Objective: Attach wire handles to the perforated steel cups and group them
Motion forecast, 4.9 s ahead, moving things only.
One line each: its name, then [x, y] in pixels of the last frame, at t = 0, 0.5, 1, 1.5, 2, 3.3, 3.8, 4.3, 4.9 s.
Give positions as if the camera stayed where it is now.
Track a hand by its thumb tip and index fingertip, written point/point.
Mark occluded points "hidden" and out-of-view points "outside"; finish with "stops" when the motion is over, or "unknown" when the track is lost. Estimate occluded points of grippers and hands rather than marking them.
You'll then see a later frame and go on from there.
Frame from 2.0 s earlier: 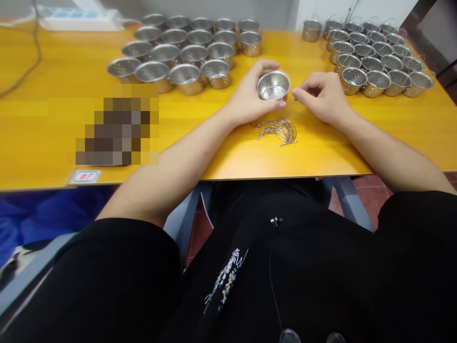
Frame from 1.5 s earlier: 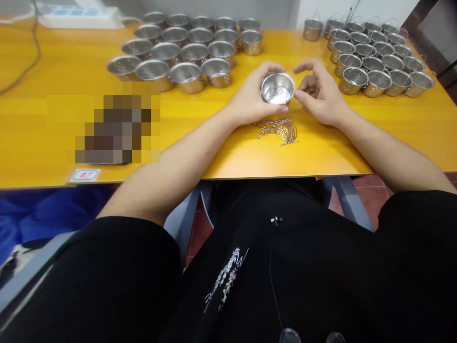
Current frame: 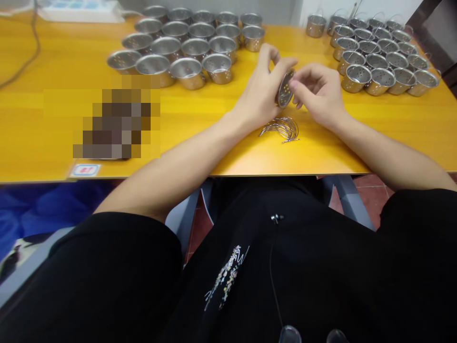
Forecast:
perforated steel cup: [283, 89] [281, 83] [280, 84] [277, 81] [284, 89] [289, 96] [290, 97] [289, 97] [289, 93]
curved wire handle: [290, 82] [298, 79] [294, 86] [294, 88] [294, 91] stops
left hand: [288, 108]/[309, 68] [283, 106]/[306, 58] [281, 107]/[299, 67] [280, 105]/[297, 61] [274, 123]/[319, 75] [287, 108]/[317, 75] [285, 112]/[318, 79] [290, 106]/[314, 80] [278, 121]/[322, 80]
right hand: [280, 83]/[296, 90] [296, 74]/[304, 75] [283, 91]/[294, 91] [289, 87]/[293, 92] [286, 89]/[295, 103] [288, 102]/[310, 107] [288, 100]/[308, 110] [289, 103]/[309, 104] [287, 90]/[307, 110]

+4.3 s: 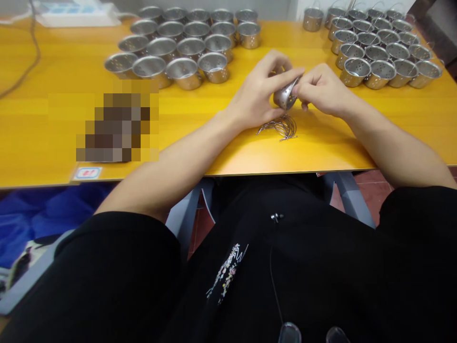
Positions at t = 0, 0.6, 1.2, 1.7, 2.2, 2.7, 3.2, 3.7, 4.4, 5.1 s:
perforated steel cup: [286, 93] [286, 90] [280, 86] [278, 90] [281, 94] [283, 95] [281, 98] [282, 98] [282, 99] [285, 100]
curved wire handle: [293, 92] [293, 89] [292, 85] [289, 89] [291, 88] [285, 84] [283, 85] [282, 88] [283, 87] [286, 88]
left hand: [288, 103]/[311, 75] [277, 118]/[319, 75] [272, 122]/[305, 72] [284, 111]/[296, 78] [286, 110]/[290, 77] [278, 90]/[275, 90] [278, 93]/[281, 91] [282, 95]/[282, 93] [279, 93]/[284, 93] [286, 94]/[281, 94]
right hand: [286, 100]/[307, 100] [283, 87]/[305, 107] [283, 87]/[287, 81] [278, 99]/[281, 86] [279, 95]/[283, 92] [279, 89]/[288, 90] [279, 92]/[285, 91] [282, 94]/[284, 97] [279, 94]/[283, 94] [285, 96]/[287, 89]

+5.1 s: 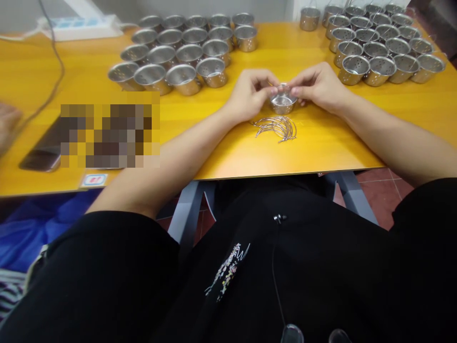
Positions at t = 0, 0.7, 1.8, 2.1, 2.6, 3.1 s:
perforated steel cup: [283, 100] [279, 100] [284, 101] [283, 98] [278, 88] [276, 88]
curved wire handle: [283, 88] [286, 93] [279, 87] [280, 86] [282, 73] [281, 75]
left hand: [284, 94]/[279, 94] [290, 108]/[296, 80] [290, 123]/[295, 96] [290, 122]/[293, 87] [283, 113]/[293, 67] [284, 108]/[290, 64]
right hand: [283, 96]/[285, 89] [287, 103]/[283, 93] [275, 98]/[278, 91] [280, 93]/[282, 89] [270, 83]/[287, 79] [270, 74]/[286, 75]

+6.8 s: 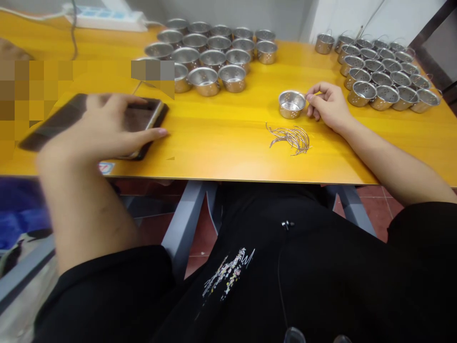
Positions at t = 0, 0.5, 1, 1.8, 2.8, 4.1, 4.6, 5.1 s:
perforated steel cup: [291, 104] [291, 104] [291, 104] [291, 104] [291, 104] [282, 90] [288, 95] [286, 97]
curved wire handle: [304, 93] [304, 93] [304, 91] [302, 88] [304, 91] [305, 86] [311, 82] [309, 91]
left hand: [178, 131]/[143, 102] [176, 132]/[140, 105] [181, 110]/[146, 49] [158, 126]/[123, 90] [223, 111]/outside [284, 115]/[292, 74] [288, 121]/[297, 80] [287, 119]/[294, 80]
right hand: [295, 95]/[310, 98] [295, 97]/[308, 99] [295, 94]/[311, 97] [296, 92]/[310, 96] [300, 95]/[310, 94] [297, 88]/[313, 90] [306, 76]/[310, 102] [306, 81]/[317, 108]

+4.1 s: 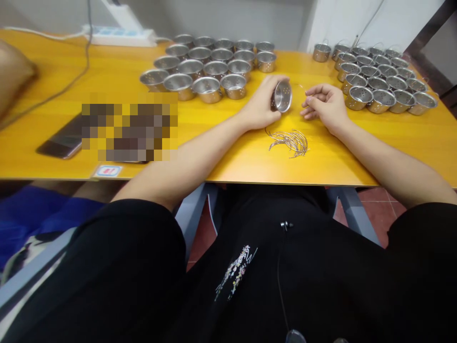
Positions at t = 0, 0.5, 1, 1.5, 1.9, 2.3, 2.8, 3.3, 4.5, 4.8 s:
perforated steel cup: [281, 96] [287, 100] [285, 102] [286, 102] [287, 105] [285, 100] [283, 103] [283, 103] [286, 107] [286, 107]
curved wire handle: [303, 91] [308, 88] [307, 96] [307, 94] [304, 96] [302, 101] [300, 103] [304, 94] stops
left hand: [283, 119]/[290, 81] [288, 125]/[295, 86] [286, 123]/[292, 86] [281, 122]/[295, 87] [282, 124]/[298, 89] [286, 119]/[288, 86] [286, 123]/[289, 92] [288, 126]/[291, 89] [293, 132]/[296, 95] [294, 133]/[295, 95]
right hand: [295, 94]/[311, 95] [303, 82]/[308, 107] [303, 87]/[315, 112] [308, 89]/[312, 117] [306, 93]/[307, 119] [303, 97]/[302, 119] [304, 97]/[301, 116] [298, 89]/[302, 103] [303, 92]/[306, 112] [304, 93]/[308, 111]

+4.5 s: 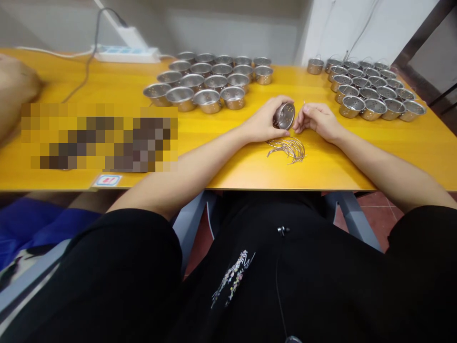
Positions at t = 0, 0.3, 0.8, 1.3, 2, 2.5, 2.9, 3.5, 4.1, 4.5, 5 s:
perforated steel cup: [284, 116] [284, 116] [286, 116] [285, 116] [285, 116] [285, 115] [287, 115] [284, 109] stops
curved wire handle: [303, 107] [303, 105] [301, 109] [299, 112] [296, 117] [295, 118] [297, 117] [295, 115] [293, 120] stops
left hand: [291, 140]/[293, 105] [292, 140]/[293, 105] [291, 139]/[295, 104] [289, 137]/[293, 103] [288, 136]/[293, 102] [291, 137]/[296, 95] [295, 137]/[298, 103] [303, 130]/[297, 97] [297, 120]/[295, 99] [297, 119]/[294, 97] [300, 114]/[294, 100]
right hand: [299, 102]/[304, 120] [300, 103]/[305, 120] [297, 104]/[303, 122] [300, 107]/[301, 126] [297, 116]/[298, 131] [294, 118]/[297, 132] [295, 114]/[300, 131] [299, 112]/[299, 131] [292, 123]/[293, 133] [290, 122]/[289, 134] [290, 124]/[288, 134]

